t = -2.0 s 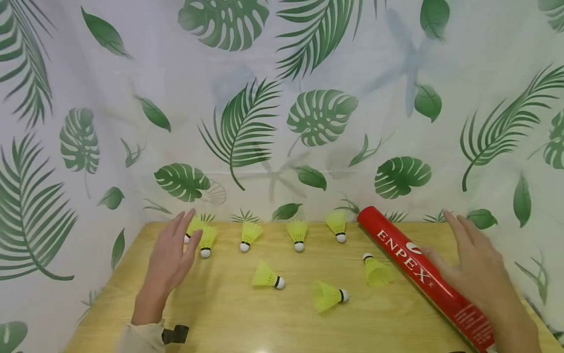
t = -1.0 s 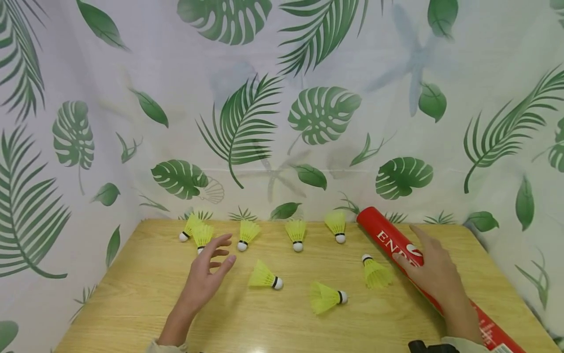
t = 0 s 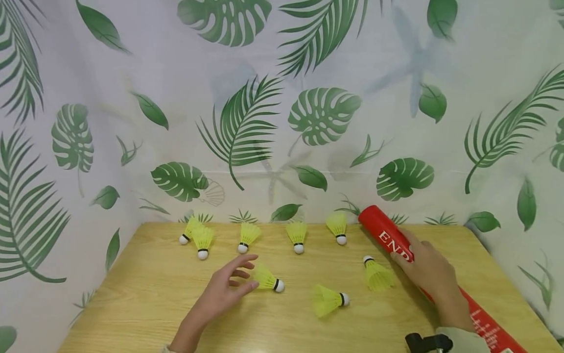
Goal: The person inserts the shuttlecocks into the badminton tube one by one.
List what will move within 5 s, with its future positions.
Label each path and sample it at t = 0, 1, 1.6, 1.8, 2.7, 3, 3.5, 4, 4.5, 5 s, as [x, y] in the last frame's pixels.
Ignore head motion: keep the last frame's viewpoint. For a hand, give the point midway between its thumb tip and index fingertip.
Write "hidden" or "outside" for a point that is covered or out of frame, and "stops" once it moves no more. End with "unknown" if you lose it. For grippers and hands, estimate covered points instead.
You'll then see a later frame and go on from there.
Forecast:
red shuttlecock tube: [426, 275] [456, 250] [447, 251] [441, 253] [425, 253] [420, 255] [418, 258] stops
yellow shuttlecock: [266, 280] [267, 283] [258, 274] [251, 264] [250, 232] [255, 221] [269, 207] [292, 197] [316, 194] [334, 203]
left hand: [269, 261] [273, 267] [264, 260] [256, 251] [252, 222] [256, 213] [268, 200] [287, 188] [311, 186] [331, 196]
right hand: [396, 237] [431, 220] [423, 224] [415, 227] [403, 228] [398, 229] [394, 231] [395, 232] [393, 234] [390, 235]

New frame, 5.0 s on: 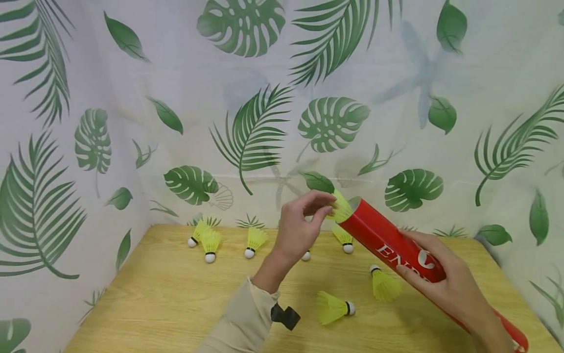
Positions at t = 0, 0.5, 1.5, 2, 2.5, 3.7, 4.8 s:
red shuttlecock tube: [425, 269] [424, 268] [430, 269] [436, 264] [441, 265] stops
yellow shuttlecock: [342, 208] [350, 204] [356, 204] hidden hidden hidden hidden
yellow shuttlecock: [335, 308] [335, 308] [335, 308] [335, 308] [335, 308] [341, 310] [309, 266]
left hand: [338, 201] [349, 207] [355, 213] [335, 239] [335, 269] [342, 299] [306, 254]
right hand: [397, 243] [397, 243] [402, 243] [410, 238] [415, 238] stops

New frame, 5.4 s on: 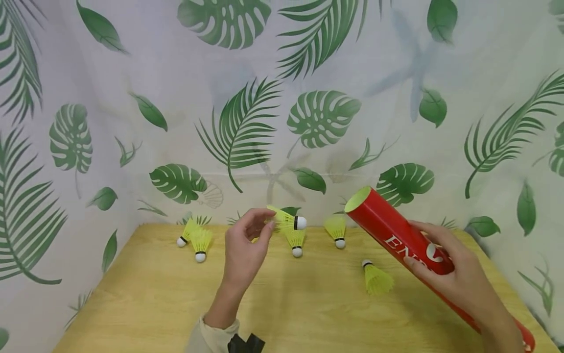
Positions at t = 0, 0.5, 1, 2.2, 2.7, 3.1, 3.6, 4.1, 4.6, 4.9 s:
red shuttlecock tube: [430, 262] [428, 265] [425, 267] [424, 265] [429, 268] [434, 264] [455, 264] [468, 265] stops
yellow shuttlecock: [288, 221] [306, 203] [331, 198] [352, 199] [355, 204] hidden hidden hidden hidden hidden
yellow shuttlecock: [375, 277] [375, 277] [375, 277] [375, 277] [375, 277] [375, 277] [375, 277] [379, 276] [364, 272] [357, 274]
left hand: [285, 215] [303, 198] [326, 192] [356, 204] [359, 205] [353, 212] [375, 256] [383, 266] [366, 259] [358, 259]
right hand: [405, 235] [403, 238] [400, 239] [396, 239] [398, 240] [406, 236] [423, 234] [435, 234] stops

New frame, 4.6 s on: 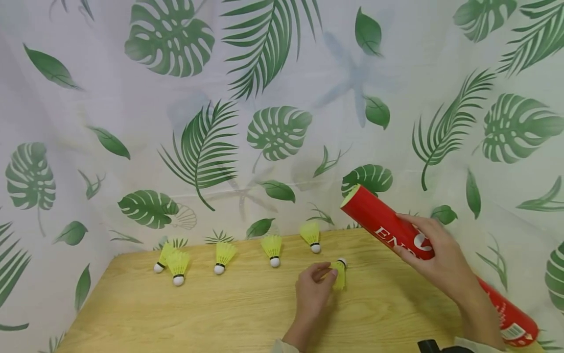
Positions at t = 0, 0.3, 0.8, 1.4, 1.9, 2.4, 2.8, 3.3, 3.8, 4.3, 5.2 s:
red shuttlecock tube: [426, 255] [425, 256] [420, 256] [405, 255] [393, 257] [387, 257] [384, 257] [382, 254] [387, 258] [385, 260] [384, 250]
yellow shuttlecock: [338, 273] [332, 275] [312, 266] [276, 244] [265, 232] [274, 211] [294, 202] [303, 202] [311, 205] [311, 207] hidden
left hand: [338, 260] [331, 261] [308, 254] [271, 237] [259, 225] [268, 206] [286, 196] [299, 196] [314, 208] [313, 212] [271, 223]
right hand: [395, 228] [394, 229] [389, 230] [379, 231] [368, 233] [363, 235] [361, 233] [360, 231] [362, 235] [359, 238] [361, 230]

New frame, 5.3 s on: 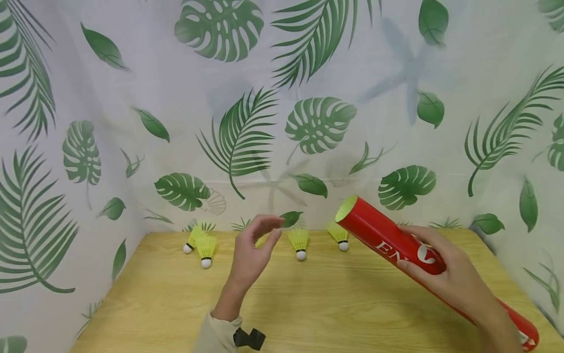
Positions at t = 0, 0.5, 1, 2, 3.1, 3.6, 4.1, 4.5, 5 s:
red shuttlecock tube: [424, 264] [425, 270] [428, 265] [428, 263] [424, 261] [409, 260] [401, 258] stops
yellow shuttlecock: [206, 250] [206, 250] [206, 250] [206, 260] [201, 235] [208, 227] [218, 213] [238, 204] [268, 199]
left hand: [290, 221] [247, 226] [223, 230] [218, 245] [208, 222] [211, 218] [222, 206] [244, 195] [274, 189]
right hand: [397, 240] [400, 244] [403, 239] [402, 240] [399, 237] [385, 237] [376, 237] stops

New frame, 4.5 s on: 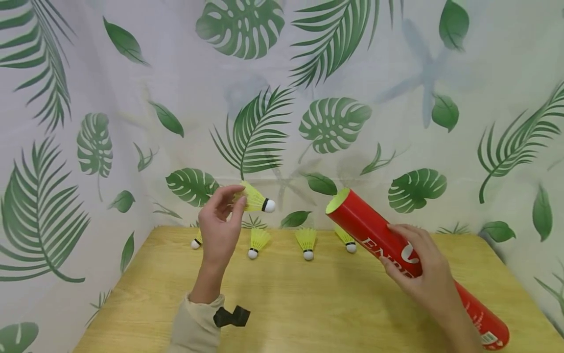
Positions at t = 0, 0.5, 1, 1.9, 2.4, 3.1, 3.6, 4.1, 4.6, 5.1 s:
red shuttlecock tube: [410, 262] [409, 261] [408, 263] [410, 267] [412, 267] [420, 266] [427, 267] stops
yellow shuttlecock: [256, 200] [287, 197] [326, 197] [341, 201] [343, 203] hidden hidden hidden hidden hidden
yellow shuttlecock: [198, 241] [198, 241] [198, 241] [198, 241] [198, 241] [198, 241] [198, 241] [208, 234] [201, 247] [216, 240]
left hand: [257, 193] [287, 188] [321, 191] [342, 206] [338, 207] [267, 210] [237, 221] [217, 229] [214, 231] [220, 225]
right hand: [386, 238] [387, 239] [387, 241] [386, 243] [387, 243] [398, 242] [405, 241] stops

